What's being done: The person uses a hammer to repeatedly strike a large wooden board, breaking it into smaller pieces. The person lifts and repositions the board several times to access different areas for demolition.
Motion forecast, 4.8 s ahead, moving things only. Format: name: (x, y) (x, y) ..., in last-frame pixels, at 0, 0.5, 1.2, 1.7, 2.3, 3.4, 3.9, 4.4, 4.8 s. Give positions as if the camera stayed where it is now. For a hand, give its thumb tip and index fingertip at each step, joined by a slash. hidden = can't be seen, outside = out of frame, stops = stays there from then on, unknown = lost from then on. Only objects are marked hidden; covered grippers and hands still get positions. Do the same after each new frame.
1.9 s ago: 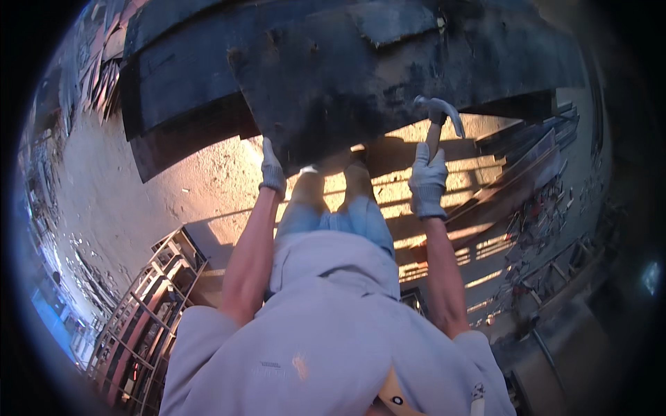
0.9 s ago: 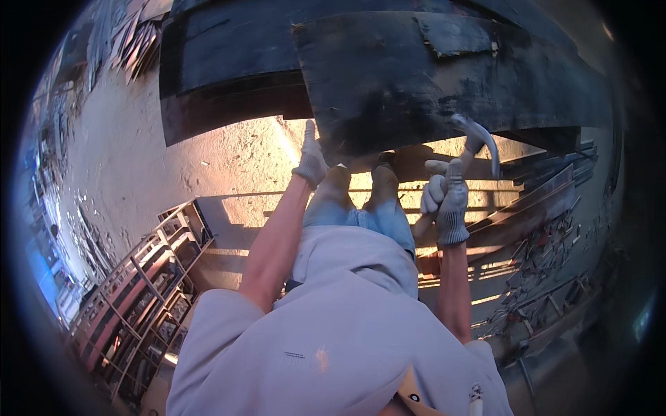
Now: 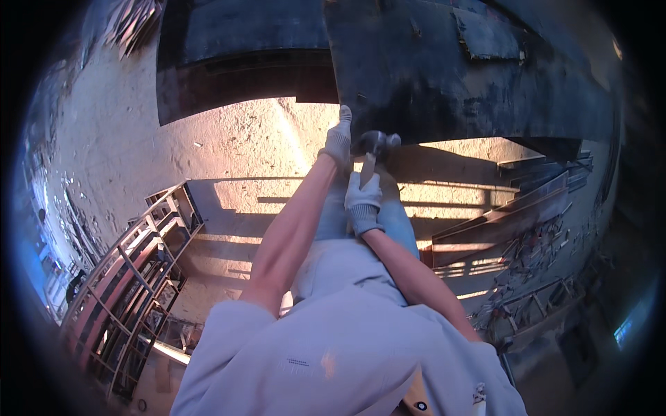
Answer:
claw hammer with wooden handle: (368, 166) (367, 158) (354, 159) (418, 186) (400, 174) (380, 179) (377, 162) (377, 157) (402, 150)
left hand: (345, 106)/(349, 123) (340, 102)/(346, 120) (342, 95)/(363, 112) (327, 97)/(359, 105) (329, 98)/(354, 114) (326, 102)/(355, 120) (323, 101)/(355, 119) (325, 104)/(353, 121) (330, 100)/(358, 120)
right hand: (355, 172)/(366, 178) (348, 168)/(352, 172) (349, 170)/(358, 168) (396, 187)/(404, 186) (373, 175)/(377, 181) (376, 185)/(391, 176) (376, 179)/(390, 174) (377, 168)/(386, 169) (401, 148)/(389, 162)

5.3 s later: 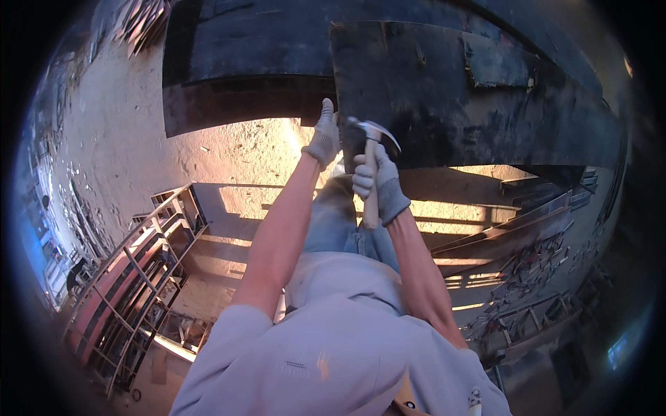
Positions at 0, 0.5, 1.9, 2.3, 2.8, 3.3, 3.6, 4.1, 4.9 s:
claw hammer with wooden handle: (370, 159) (401, 174) (396, 124) (404, 147) (387, 154) (388, 147) (391, 168) (391, 162) (469, 211)
large plywood board, black on one side and tan on the other: (481, 102) (482, 99) (487, 98) (488, 103) (488, 106) (488, 105) (489, 103) (488, 105) (513, 106)
left hand: (324, 99)/(353, 108) (324, 96)/(360, 112) (324, 104)/(371, 113) (321, 104)/(367, 110) (322, 103)/(363, 115) (323, 102)/(362, 116) (323, 102)/(361, 118) (326, 110)/(353, 114) (336, 131)/(344, 128)
right hand: (390, 150)/(367, 161) (403, 161)/(383, 161) (400, 122)/(401, 118) (393, 160)/(401, 163) (382, 170)/(394, 164) (383, 164)/(390, 169) (378, 168)/(384, 170) (382, 172)/(383, 180) (468, 193)/(464, 193)

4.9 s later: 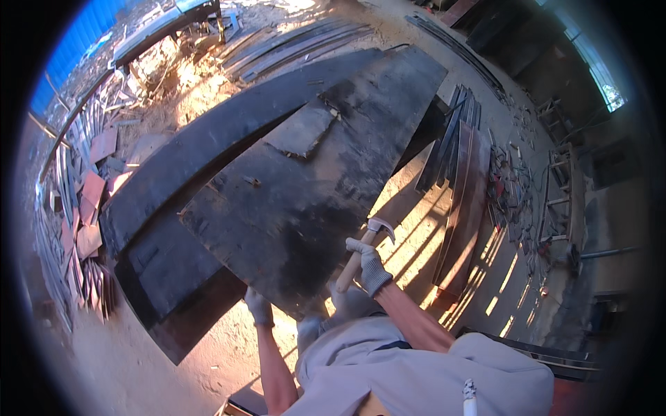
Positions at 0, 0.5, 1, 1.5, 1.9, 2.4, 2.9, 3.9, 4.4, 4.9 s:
claw hammer with wooden handle: (363, 248) (374, 242) (387, 189) (373, 204) (335, 190) (266, 181) (265, 176) (309, 101) (316, 85) (310, 87)
large plywood board, black on one side and tan on the other: (317, 166) (316, 162) (355, 150) (303, 164) (307, 162) (309, 157) (323, 156) (332, 157) (331, 156) hidden
left hand: (259, 287)/(262, 282) (284, 288)/(284, 273) (273, 274)/(262, 260) (226, 266)/(243, 271) (245, 281)/(255, 277) (277, 283)/(285, 295) (279, 296)/(294, 303) (276, 302)/(293, 308) (271, 302)/(287, 303) unknown
right hand: (348, 241)/(349, 243) (362, 235)/(364, 237) (370, 185)/(364, 190) (363, 196)/(360, 202) (327, 186)/(328, 190) (252, 177)/(248, 183) (257, 175)/(260, 177) (305, 99)/(303, 107) (309, 83)/(313, 83) (302, 90)/(306, 89)

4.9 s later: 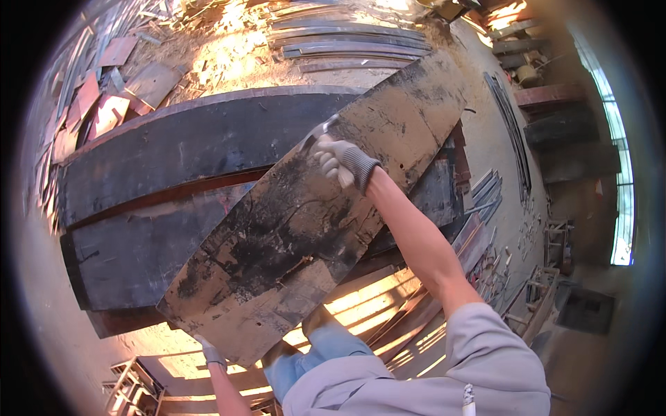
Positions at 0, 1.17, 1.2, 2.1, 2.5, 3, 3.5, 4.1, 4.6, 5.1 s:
claw hammer with wooden handle: (329, 149) (453, 211) (450, 220) (399, 295) (388, 261) (396, 302) (400, 314) (426, 308) (449, 314) (455, 349)
large plywood board, black on one side and tan on the other: hidden (319, 197) (321, 199) (329, 190) (354, 212) (356, 268) (355, 293) (423, 267) (443, 273) (453, 321)
right hand: (318, 145)/(322, 151) (442, 201)/(439, 213) (438, 211)/(435, 223) (391, 289)/(390, 295) (392, 244)/(381, 247) (398, 293)/(389, 297) (407, 300)/(398, 305) (429, 298)/(422, 298) (450, 307)/(446, 309) (460, 343)/(456, 340)

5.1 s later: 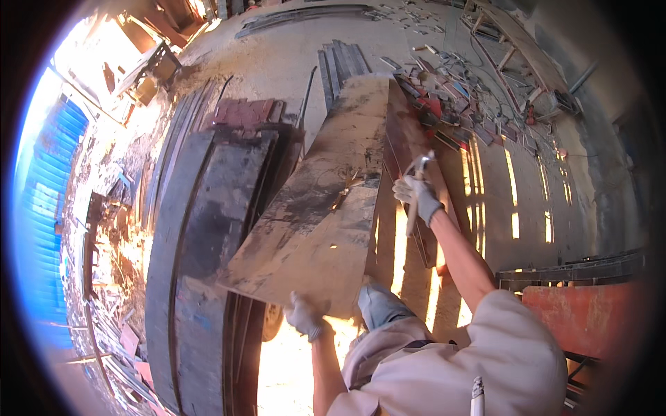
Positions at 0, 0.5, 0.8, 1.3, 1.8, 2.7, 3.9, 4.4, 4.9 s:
claw hammer with wooden handle: (416, 185) (526, 293) (512, 283) (401, 219) (356, 154) (347, 94) (287, 71) (278, 72) (286, 85)
large plywood board, black on one side and tan on the other: (333, 192) (420, 206) (392, 169) stops
worn dark board with black and blue patches: (213, 229) (213, 229) (213, 229) (213, 229) (213, 229) (241, 201) (238, 189) (239, 190) (249, 176)
left hand: (298, 299)/(301, 301) (485, 318)/(489, 323) (394, 289)/(397, 293) (308, 365)/(306, 362) (282, 283)/(282, 283) (289, 159)/(293, 166) (283, 137)/(285, 143) (288, 136)/(301, 143) (305, 134)/(307, 129)
right hand: (407, 175)/(403, 179) (524, 280)/(522, 279) (502, 273)/(502, 280) (393, 224)/(397, 224) (341, 158)/(346, 159) (342, 98)/(345, 100) (290, 75)/(292, 77) (282, 72)/(283, 74) (290, 83)/(289, 85)

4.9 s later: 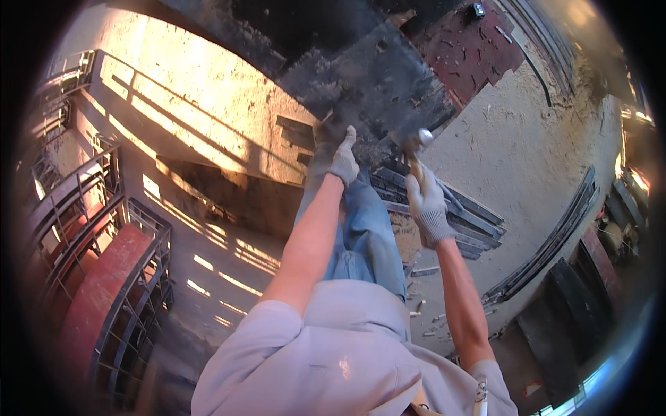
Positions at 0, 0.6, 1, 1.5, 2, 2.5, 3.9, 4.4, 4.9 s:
claw hammer with wooden handle: (417, 170) (389, 183) (407, 203) (426, 222) (418, 211) (406, 210) (424, 231) (449, 229) (449, 211)
worn dark board with black and blue patches: (307, 21) (305, 16) (306, 14) (311, 23) (305, 20) (312, 23) (311, 15) (311, 10) outside
left hand: (337, 133)/(355, 139) (357, 137)/(378, 144) (360, 140)/(376, 149) (359, 136)/(372, 146) (360, 135)/(373, 145) (361, 133)/(378, 142) (369, 145)/(375, 149) (382, 158)/(390, 154) (395, 210)/(401, 198)
right hand: (411, 179)/(416, 173) (387, 197)/(398, 196) (396, 209)/(401, 204) (416, 227)/(427, 204) (408, 220)/(419, 210) (404, 220)/(418, 218) (411, 234)/(419, 220) (433, 222)/(439, 212) (457, 181)/(449, 174)

